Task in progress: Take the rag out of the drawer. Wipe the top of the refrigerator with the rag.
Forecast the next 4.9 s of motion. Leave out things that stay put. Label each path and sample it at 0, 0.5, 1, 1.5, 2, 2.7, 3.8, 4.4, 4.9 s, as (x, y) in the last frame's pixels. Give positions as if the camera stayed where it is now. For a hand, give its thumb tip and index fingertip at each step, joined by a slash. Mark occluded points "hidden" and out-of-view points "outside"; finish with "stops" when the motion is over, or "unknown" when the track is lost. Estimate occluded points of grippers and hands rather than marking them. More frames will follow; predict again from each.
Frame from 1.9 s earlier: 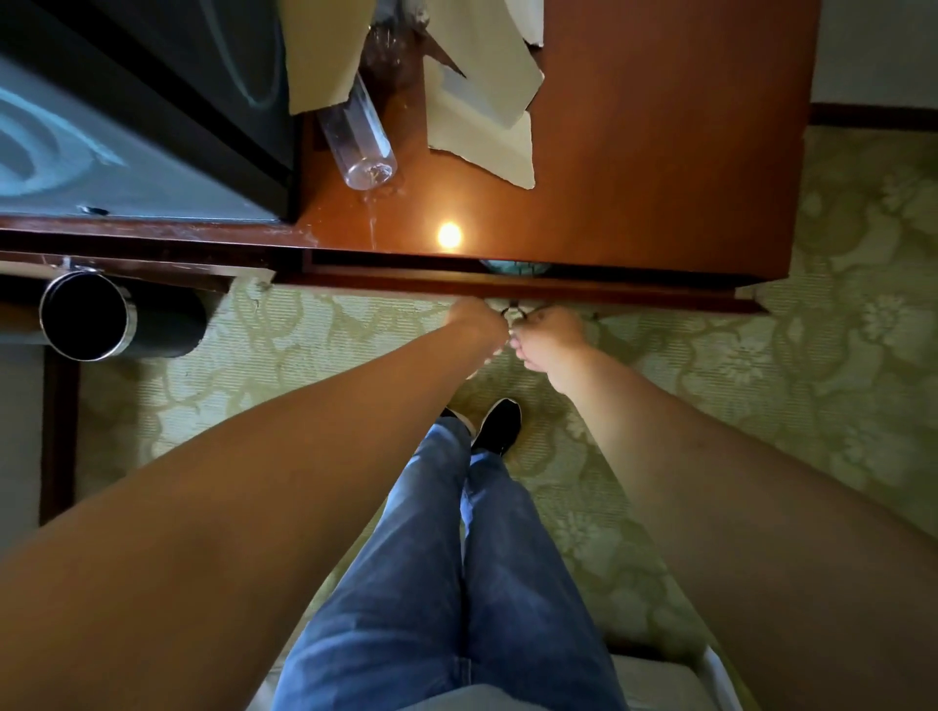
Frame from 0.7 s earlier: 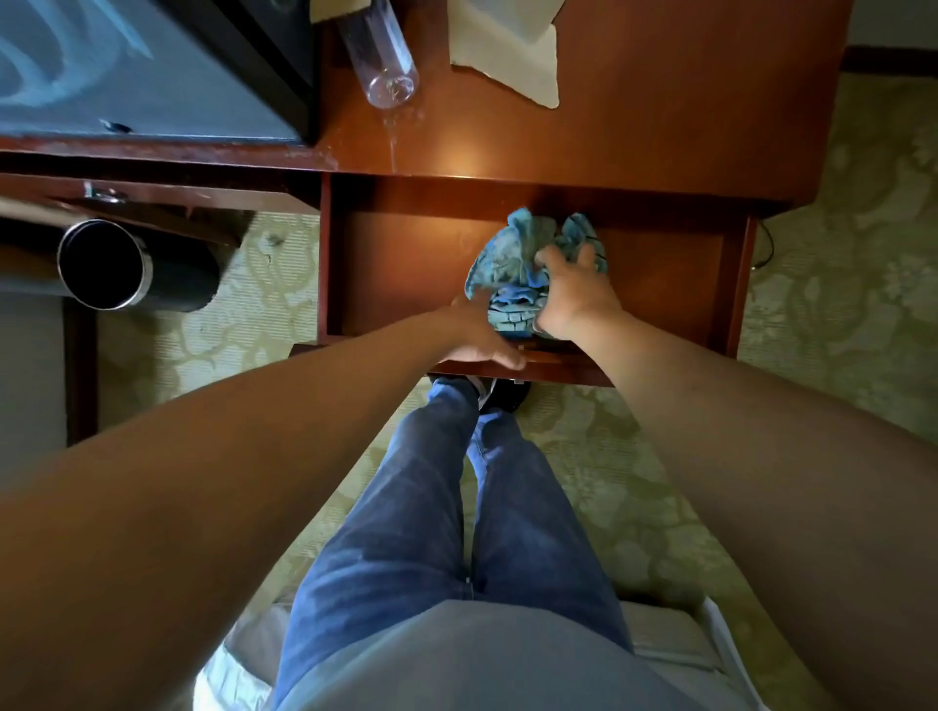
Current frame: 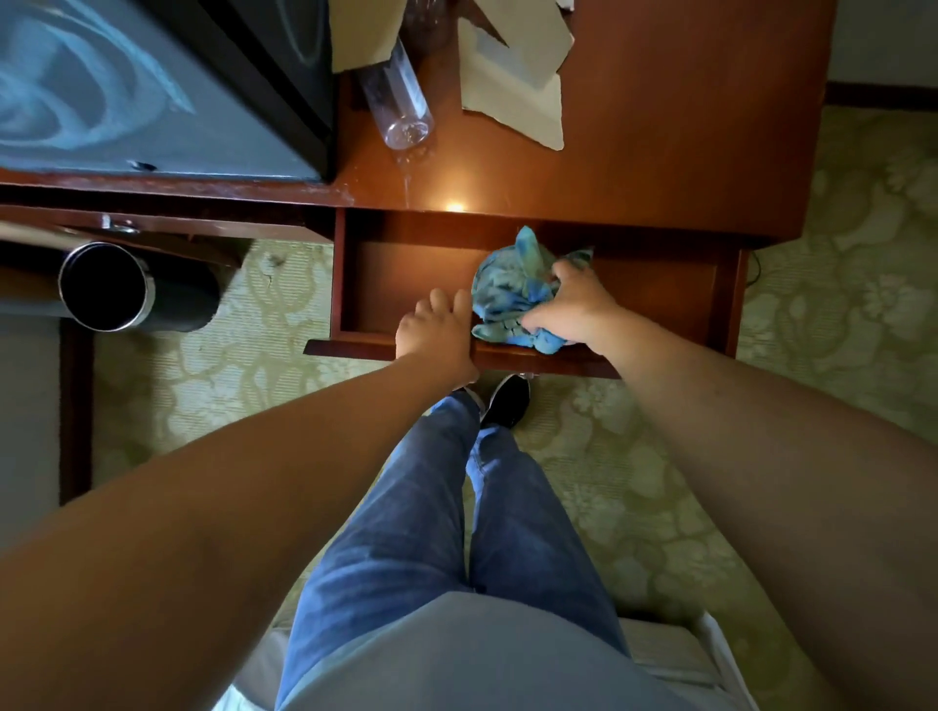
blue-green rag: (519, 290) (552, 220) (579, 177) outside hidden hidden hidden hidden hidden
wooden desk drawer: (528, 299) (489, 241) (489, 236) (529, 232) stops
left hand: (471, 368)/(455, 312) (475, 275)/(471, 257) (479, 259)/(484, 221) outside unknown
right hand: (527, 326)/(541, 282) (591, 232)/(550, 232) (619, 186)/(579, 194) outside unknown

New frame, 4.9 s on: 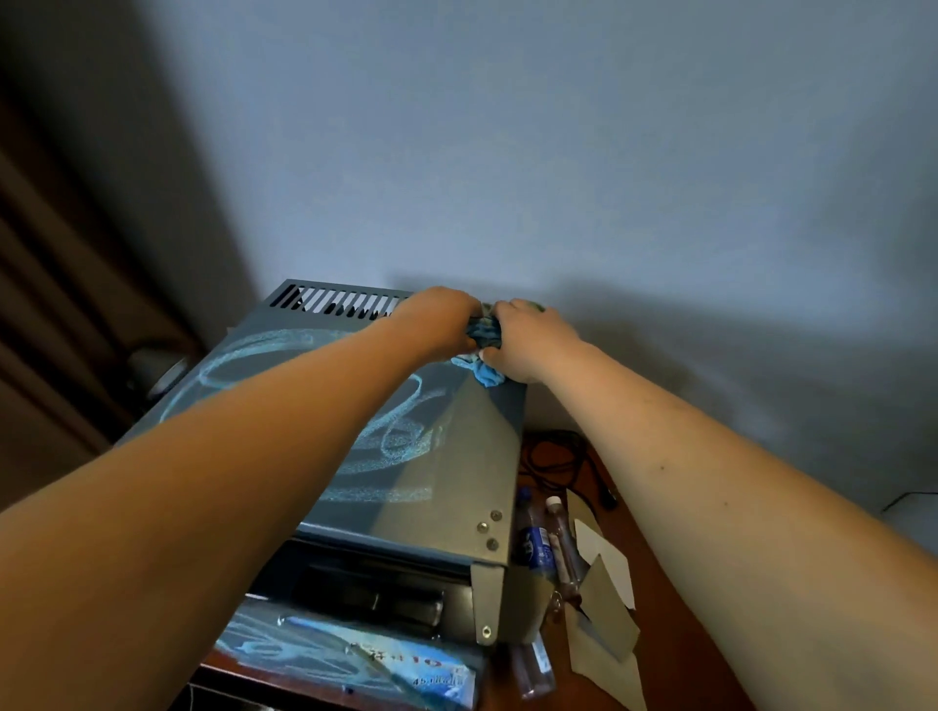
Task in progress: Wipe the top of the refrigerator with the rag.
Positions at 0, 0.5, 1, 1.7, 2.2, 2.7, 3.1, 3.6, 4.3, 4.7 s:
blue-green rag: (485, 337) (441, 439) (437, 400) (431, 335) (406, 416) (389, 416) (385, 341) (384, 343) (346, 434) (341, 379)
left hand: (473, 342)/(469, 329) (429, 444)/(425, 430) (423, 406)/(416, 394) (421, 341)/(417, 332) (390, 420)/(383, 412) (370, 415)/(362, 413) (368, 341)/(367, 341) (362, 343)/(361, 344) (327, 438)/(313, 438) (322, 381)/(310, 387)
right hand: (482, 352)/(497, 326) (438, 461)/(461, 418) (434, 418)/(457, 382) (434, 350)/(448, 314) (400, 435)/(423, 386) (385, 431)/(406, 398) (384, 351)/(400, 322) (383, 355)/(398, 327) (339, 451)/(363, 415) (338, 394)/(356, 374)

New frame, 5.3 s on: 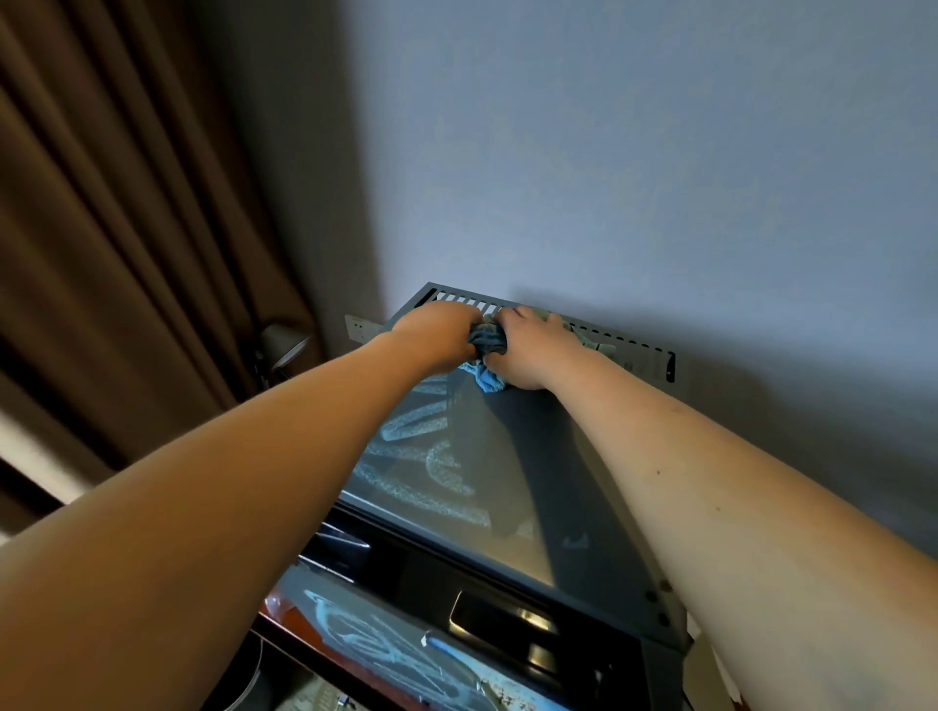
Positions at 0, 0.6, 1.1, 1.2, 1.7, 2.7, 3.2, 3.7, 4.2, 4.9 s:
blue-green rag: (488, 346) (480, 414) (458, 398) (455, 380) (444, 328) (413, 409) (403, 360) (397, 326) (382, 371) (363, 411)
left hand: (468, 341)/(467, 345) (455, 410)/(448, 414) (437, 394)/(429, 401) (432, 378)/(427, 383) (423, 329)/(424, 330) (388, 413)/(388, 405) (378, 364)/(377, 364) (375, 329)/(374, 330) (359, 376)/(356, 374) (338, 413)/(335, 410)
right hand: (488, 355)/(497, 336) (473, 430)/(493, 400) (458, 409)/(469, 375) (454, 393)/(464, 364) (448, 335)/(453, 314) (410, 426)/(424, 389) (406, 372)/(415, 349) (402, 335)/(407, 317) (383, 386)/(395, 359) (359, 427)/(374, 394)

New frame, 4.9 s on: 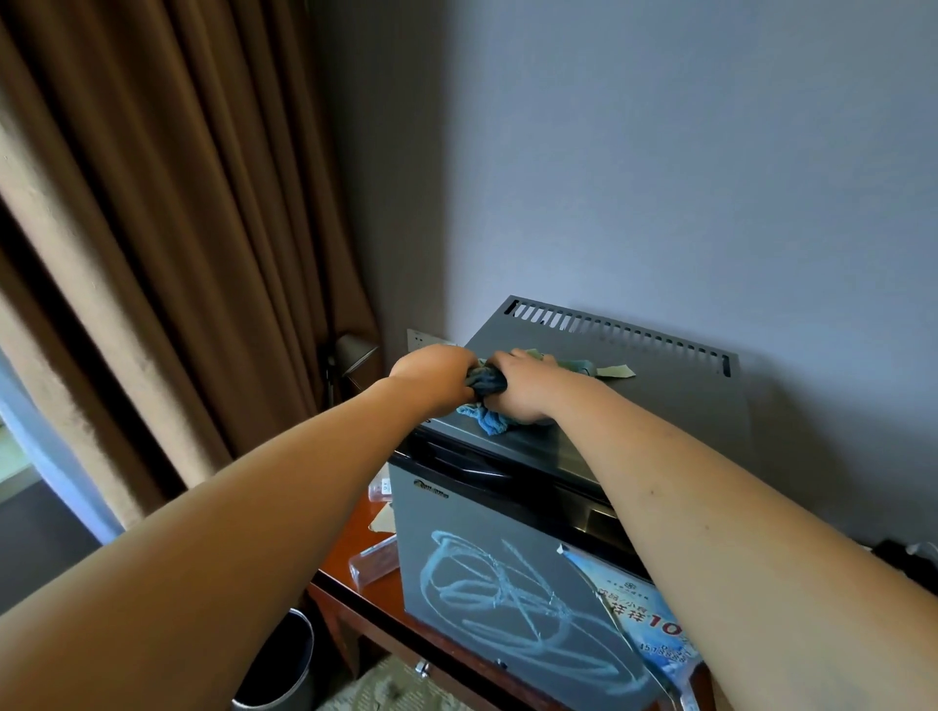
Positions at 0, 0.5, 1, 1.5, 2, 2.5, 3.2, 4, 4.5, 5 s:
blue-green rag: (487, 386) (474, 351) (474, 363) (501, 417) (526, 408) (533, 368) (557, 417) (604, 407) (607, 382) (637, 438)
left hand: (468, 386)/(464, 384) (458, 352)/(455, 352) (456, 362)/(453, 362) (478, 419)/(472, 415) (503, 406)/(497, 406) (509, 368)/(505, 367) (536, 417)/(528, 415) (579, 406)/(572, 401) (588, 377)/(583, 375) (618, 436)/(609, 430)
right hand: (487, 397)/(491, 375) (478, 356)/(479, 333) (475, 369)/(477, 345) (505, 434)/(502, 403) (531, 422)/(522, 398) (535, 379)/(532, 359) (559, 430)/(559, 407) (600, 420)/(600, 405) (602, 393)/(607, 371) (627, 455)/(636, 429)

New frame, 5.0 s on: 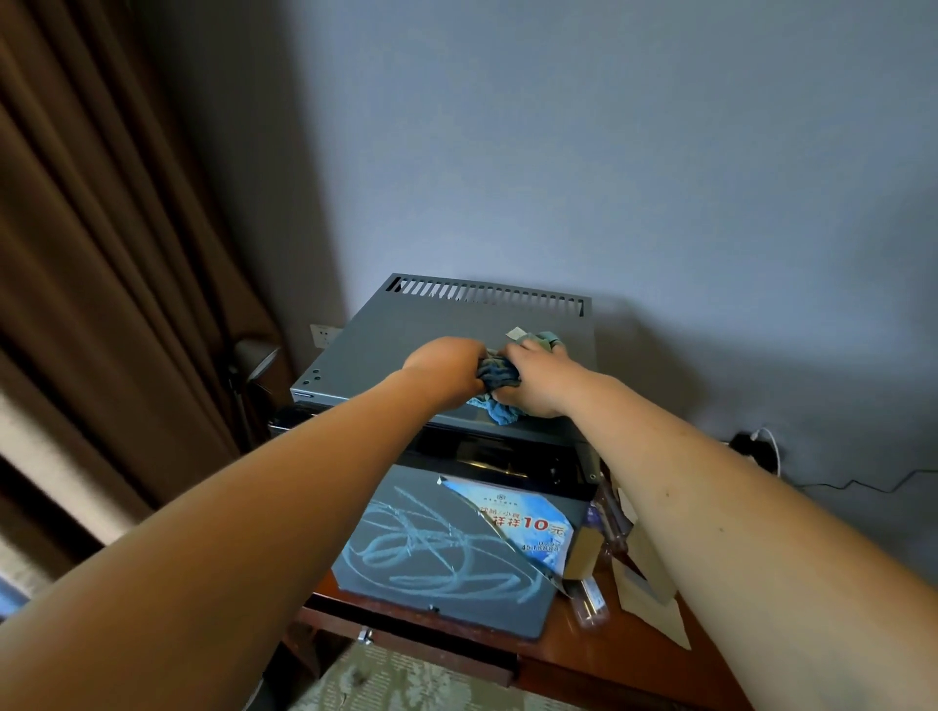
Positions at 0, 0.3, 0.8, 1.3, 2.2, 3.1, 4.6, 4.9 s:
blue-green rag: (498, 377) (513, 403) (515, 386) (518, 326) (524, 289) (566, 303) (392, 281) (400, 296)
left hand: (481, 377)/(473, 373) (495, 405)/(486, 400) (500, 390)/(494, 380) (504, 326)/(502, 321) (513, 287)/(512, 283) (554, 302)/(550, 294) (373, 274)/(375, 275) (383, 295)/(379, 298)
right hand: (491, 392)/(501, 371) (503, 419)/(518, 395) (512, 400)/(524, 377) (515, 333)/(524, 313) (525, 294)/(526, 277) (564, 306)/(569, 292) (385, 284)/(397, 272) (398, 300)/(402, 287)

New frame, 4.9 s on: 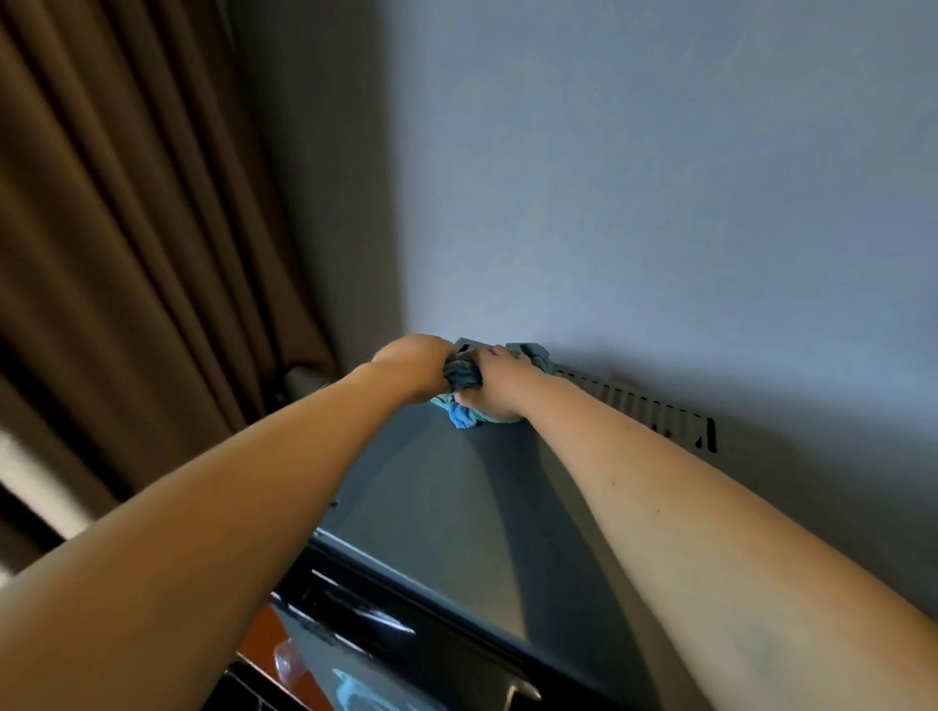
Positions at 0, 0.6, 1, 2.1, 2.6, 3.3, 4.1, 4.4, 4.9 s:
blue-green rag: (465, 381) (490, 423) (480, 401) (438, 456) (518, 625) outside outside (484, 685) (323, 597)
left hand: (442, 377)/(438, 379) (476, 429)/(464, 419) (461, 399)/(459, 400) (412, 461)/(407, 461) (489, 640)/(474, 625) outside outside/(522, 682) (458, 705)/(435, 669) (301, 611)/(301, 580)
right hand: (461, 389)/(469, 366) (491, 440)/(499, 407) (478, 410)/(492, 383) (435, 474)/(456, 428) (516, 672)/(522, 587) outside/(673, 684) outside/(555, 644) outside/(488, 629) (321, 630)/(337, 544)

